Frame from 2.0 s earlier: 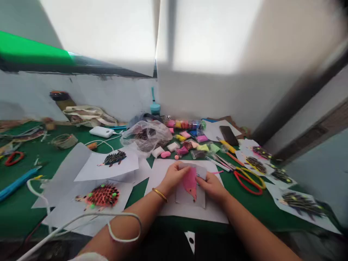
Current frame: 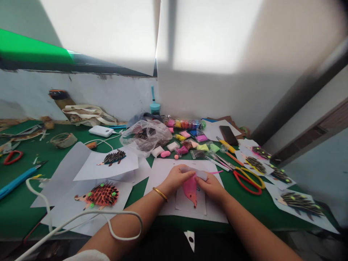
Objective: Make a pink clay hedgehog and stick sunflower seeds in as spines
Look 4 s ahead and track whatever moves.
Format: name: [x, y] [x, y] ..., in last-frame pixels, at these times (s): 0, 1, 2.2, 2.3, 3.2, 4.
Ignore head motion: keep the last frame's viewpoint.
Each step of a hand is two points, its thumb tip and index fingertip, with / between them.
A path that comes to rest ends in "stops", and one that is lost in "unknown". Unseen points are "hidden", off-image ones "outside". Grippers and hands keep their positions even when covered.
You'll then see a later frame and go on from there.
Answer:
small paper card with pink clay hedgehog: [190, 189] [188, 180] [188, 185] [186, 185] [186, 185] [191, 182]
left hand: [197, 173]/[193, 173] [184, 162]/[182, 157] [195, 228]/[200, 214] [195, 228]/[200, 214] [195, 230]/[198, 216] [176, 171]/[176, 163]
right hand: [194, 177]/[190, 178] [203, 171]/[201, 169] [197, 192]/[190, 185] [195, 191]/[189, 183] [187, 187]/[181, 182] [199, 173]/[197, 175]

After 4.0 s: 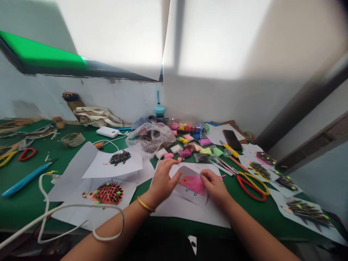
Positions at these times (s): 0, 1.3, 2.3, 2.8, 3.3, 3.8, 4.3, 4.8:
left hand: [179, 173]/[179, 165] [184, 180]/[185, 175] [186, 179]/[184, 171] [179, 172]/[181, 166] [184, 193]/[187, 172] [183, 193]/[188, 172] [182, 181]/[183, 167] [175, 173]/[183, 171]
right hand: [201, 176]/[199, 178] [199, 177]/[197, 180] [198, 179]/[195, 180] [199, 177]/[194, 172] [191, 185]/[186, 182] [190, 187]/[184, 183] [196, 180]/[190, 172] [197, 180]/[191, 176]

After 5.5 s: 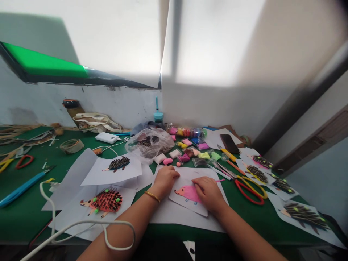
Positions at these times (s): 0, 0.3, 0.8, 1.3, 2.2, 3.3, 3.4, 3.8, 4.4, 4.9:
left hand: [176, 176]/[180, 177] [177, 175]/[179, 177] [180, 172]/[179, 175] [190, 166]/[190, 168] [180, 182]/[181, 176] [181, 179]/[181, 171] [179, 180]/[181, 174] [178, 183]/[180, 181] stops
right hand: [197, 185]/[192, 182] [197, 185]/[192, 183] [197, 186]/[191, 185] [196, 186]/[191, 186] [198, 185]/[192, 182] [202, 180]/[198, 172] [202, 180]/[198, 171] [190, 193]/[185, 188] [191, 191]/[186, 189] [189, 199]/[183, 191]

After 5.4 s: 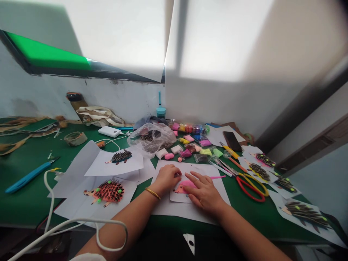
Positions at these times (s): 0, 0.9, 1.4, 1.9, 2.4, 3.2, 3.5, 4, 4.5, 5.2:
right hand: [190, 194]/[184, 189] [192, 195]/[186, 188] [190, 209]/[185, 181] [190, 216]/[182, 186] [191, 215]/[184, 185] [190, 216]/[182, 185] [190, 212]/[183, 185] [193, 209]/[188, 182] [197, 208]/[192, 184] [196, 209]/[188, 191]

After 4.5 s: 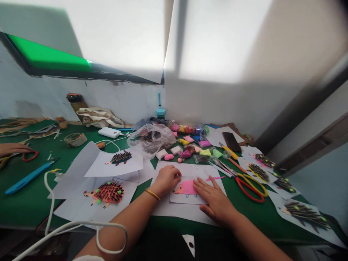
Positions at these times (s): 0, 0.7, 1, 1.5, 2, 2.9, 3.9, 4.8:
thin pink clay sculpting tool: [217, 178] [217, 178] [217, 178] [217, 178] [217, 178] [217, 178] [210, 178] [198, 191]
left hand: [179, 178]/[180, 176] [180, 178]/[181, 176] [179, 177]/[181, 177] [186, 181]/[184, 175] [190, 194]/[187, 182] [192, 199]/[190, 177] [195, 226]/[196, 207] [196, 225]/[199, 207]
right hand: [197, 209]/[192, 184] [196, 210]/[188, 192] [206, 185]/[201, 173] [203, 180]/[197, 174] [201, 182]/[195, 181] [196, 190]/[195, 175] [214, 175]/[211, 173] [204, 191]/[202, 194]

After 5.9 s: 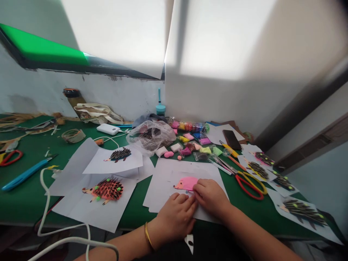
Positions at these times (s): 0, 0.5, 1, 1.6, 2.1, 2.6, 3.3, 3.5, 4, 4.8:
thin pink clay sculpting tool: [191, 191] [190, 191] [192, 188] [198, 189] [201, 189] [202, 190] [200, 190] [198, 189] [197, 188] [191, 188]
right hand: [196, 191]/[196, 194] [194, 191]/[195, 194] [196, 187]/[194, 190] [203, 189]/[201, 191] [206, 188]/[205, 192] [206, 188]/[205, 191] [203, 190]/[201, 191] [202, 188]/[200, 190] [199, 188]/[199, 189] [194, 187]/[195, 188]

